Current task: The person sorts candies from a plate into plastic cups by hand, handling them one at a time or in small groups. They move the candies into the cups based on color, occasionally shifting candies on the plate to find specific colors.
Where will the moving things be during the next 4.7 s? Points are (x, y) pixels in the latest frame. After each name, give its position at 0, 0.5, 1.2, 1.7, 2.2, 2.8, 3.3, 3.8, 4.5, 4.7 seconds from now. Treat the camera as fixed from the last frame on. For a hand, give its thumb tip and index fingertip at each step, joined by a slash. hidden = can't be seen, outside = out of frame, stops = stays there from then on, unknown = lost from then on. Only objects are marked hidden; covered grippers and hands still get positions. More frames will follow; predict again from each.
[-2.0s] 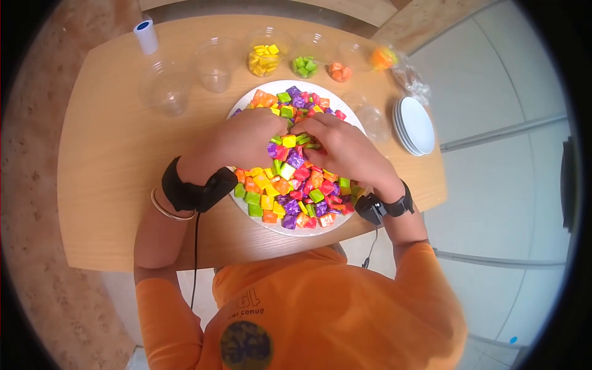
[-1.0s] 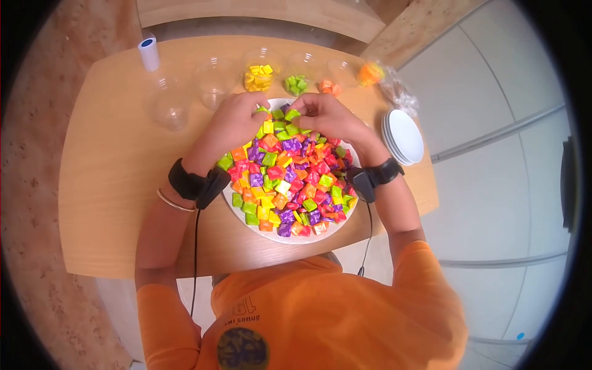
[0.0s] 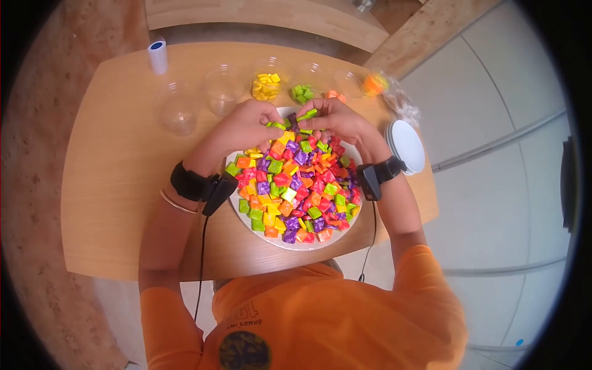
green wrapped candies: (277, 125) (309, 86) hidden hidden hidden hidden hidden hidden hidden hidden
green wrapped candies: (307, 115) (324, 66) hidden hidden hidden hidden hidden hidden hidden hidden
green wrapped candy: hidden (330, 138) (330, 138) (332, 127) (334, 96) hidden hidden hidden hidden hidden
left hand: (278, 133)/(277, 129) (313, 91)/(311, 87) (270, 138)/(273, 116) (277, 154)/(281, 137) (270, 154)/(271, 133) (240, 176)/(251, 143) (247, 170)/(257, 144) (260, 126)/(264, 107) (257, 133)/(275, 120) (264, 132)/(276, 117)
right hand: (300, 125)/(297, 119) (324, 72)/(322, 65) (332, 147)/(326, 133) (326, 141)/(318, 133) (323, 109)/(322, 101) (302, 173)/(283, 156) (301, 166)/(308, 153) (279, 154)/(278, 139) (273, 127)/(280, 118) (271, 134)/(276, 122)

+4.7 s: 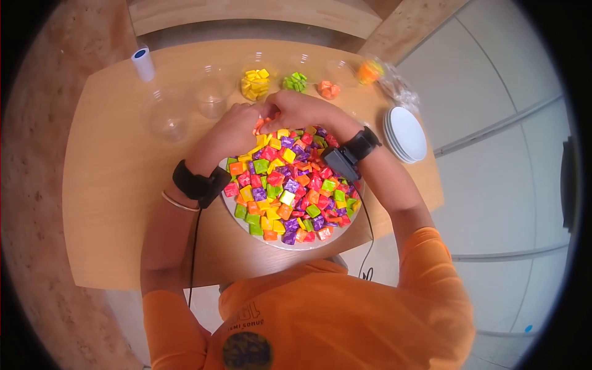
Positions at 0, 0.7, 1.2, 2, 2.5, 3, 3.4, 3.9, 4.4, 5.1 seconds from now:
bunch of orange candies: (263, 123) (263, 122) (285, 123) (332, 120) (332, 86) stops
few orange candies: hidden hidden hidden hidden hidden hidden hidden (327, 156) (325, 157) (312, 158)
left hand: (255, 132)/(267, 115) (264, 135)/(266, 114) (289, 135)/(295, 113) (306, 116)/(303, 63) (269, 153)/(272, 124) (273, 153)/(277, 134) (263, 151)/(275, 135) (283, 163)/(300, 150) (284, 163)/(297, 150) (293, 162)/(297, 156)
right hand: (263, 133)/(268, 120) (267, 136)/(258, 125) (294, 105)/(276, 117) (329, 94)/(321, 107) (373, 52)/(364, 57) (313, 145)/(308, 129) (304, 155)/(306, 144) (342, 148)/(334, 140) (322, 170)/(326, 158) (313, 172)/(309, 158)

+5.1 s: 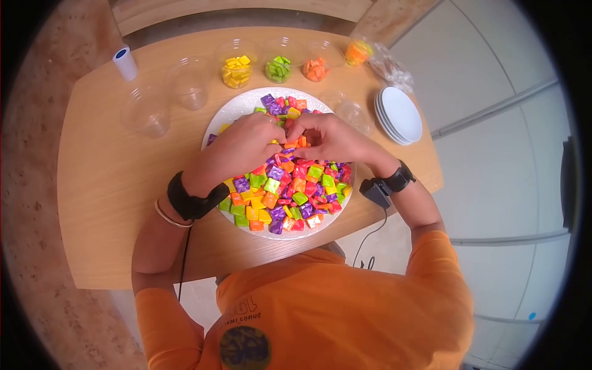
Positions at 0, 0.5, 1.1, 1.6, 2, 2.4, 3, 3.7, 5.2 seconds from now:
few orange candies: (296, 143) (337, 66) hidden hidden hidden hidden hidden hidden hidden
left hand: (276, 149)/(280, 141) (277, 151)/(279, 142) (258, 173)/(266, 130) (255, 228)/(243, 146) (279, 224)/(265, 146) (291, 188)/(283, 113) (284, 162)/(285, 102) (268, 158)/(286, 127) (260, 156)/(256, 142)
right hand: (298, 157)/(293, 143) (336, 76)/(332, 70) (341, 150)/(336, 135) (320, 213)/(317, 160) (298, 200)/(297, 153) (283, 167)/(285, 148) (304, 152)/(280, 125) (304, 159)/(296, 146) (304, 177)/(299, 163)

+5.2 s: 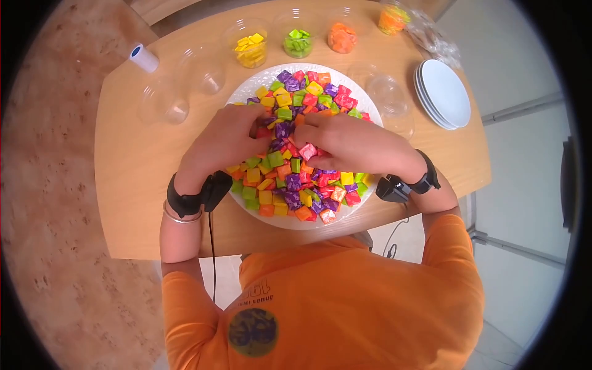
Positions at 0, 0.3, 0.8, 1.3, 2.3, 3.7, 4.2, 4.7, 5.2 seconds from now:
bunch of red candies: (263, 132) (246, 116) (247, 139) (249, 130) (260, 133) (285, 129) (190, 74) (217, 81) (217, 81)
left hand: (268, 140)/(265, 125) (244, 124)/(240, 121) (250, 145)/(243, 131) (254, 141)/(256, 131) (267, 146)/(268, 135) (275, 97)/(306, 96) (195, 47)/(201, 47) (198, 35)/(197, 31) (312, 135)/(316, 111)
right hand: (313, 163)/(309, 147) (325, 149)/(307, 142) (308, 155)/(297, 143) (308, 163)/(291, 154) (314, 156)/(305, 143) (291, 132)/(283, 120) (309, 97)/(304, 84) (327, 91)/(332, 85) (365, 122)/(361, 110)

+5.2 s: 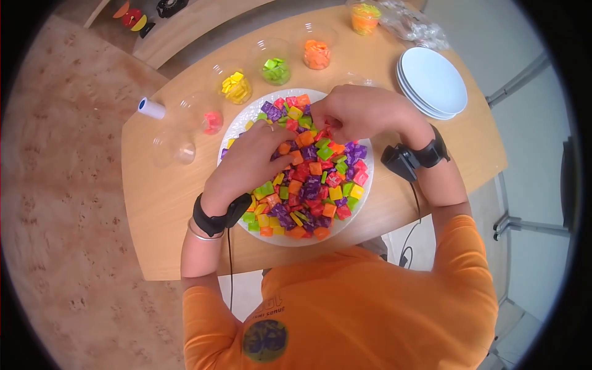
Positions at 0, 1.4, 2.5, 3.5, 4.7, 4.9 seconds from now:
bunch of red candies: hidden (309, 118) (284, 129) hidden (313, 155) (322, 156)
left hand: (291, 159)/(292, 135) (317, 126)/(326, 106) (288, 139)/(296, 133) (323, 172)/(315, 159) (331, 159)/(318, 160) (334, 167)/(319, 158)
right hand: (338, 137)/(332, 126) (351, 143)/(347, 127) (336, 163)/(310, 150) (345, 143)/(336, 132) (335, 143)/(333, 129) (339, 133)/(338, 122)

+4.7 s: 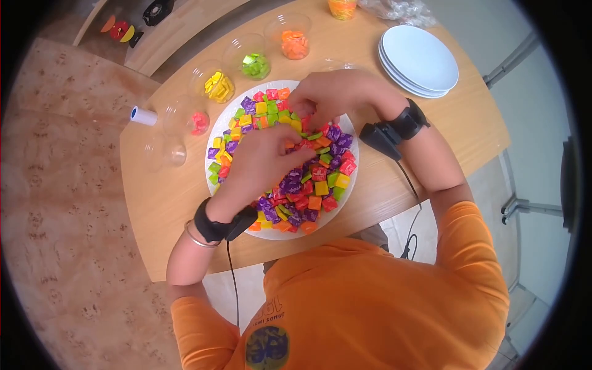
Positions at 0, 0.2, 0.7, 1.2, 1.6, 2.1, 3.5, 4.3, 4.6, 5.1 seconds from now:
bunch of red candies: (291, 146) (302, 147) (269, 156) (275, 156) (278, 155) (253, 160) (147, 142) (194, 122) stops
green wrapped candy: hidden hidden (296, 107) (266, 141) (270, 133) (263, 71) hidden hidden hidden hidden
left hand: (309, 149)/(297, 151) (315, 157)/(300, 149) (262, 122)/(281, 129) (256, 118)/(280, 118) (252, 123)/(282, 128) (236, 137)/(257, 142) (128, 132)/(145, 129) (162, 148)/(167, 135) (216, 208)/(204, 181) (237, 220)/(221, 175)
right hand: (315, 132)/(312, 118) (316, 122)/(315, 110) (285, 126)/(284, 112) (277, 150)/(259, 144) (276, 129)/(263, 127) (265, 65)/(260, 61) (278, 53)/(277, 54) (273, 76)/(275, 71) (275, 88)/(271, 79) (289, 169)/(265, 140)

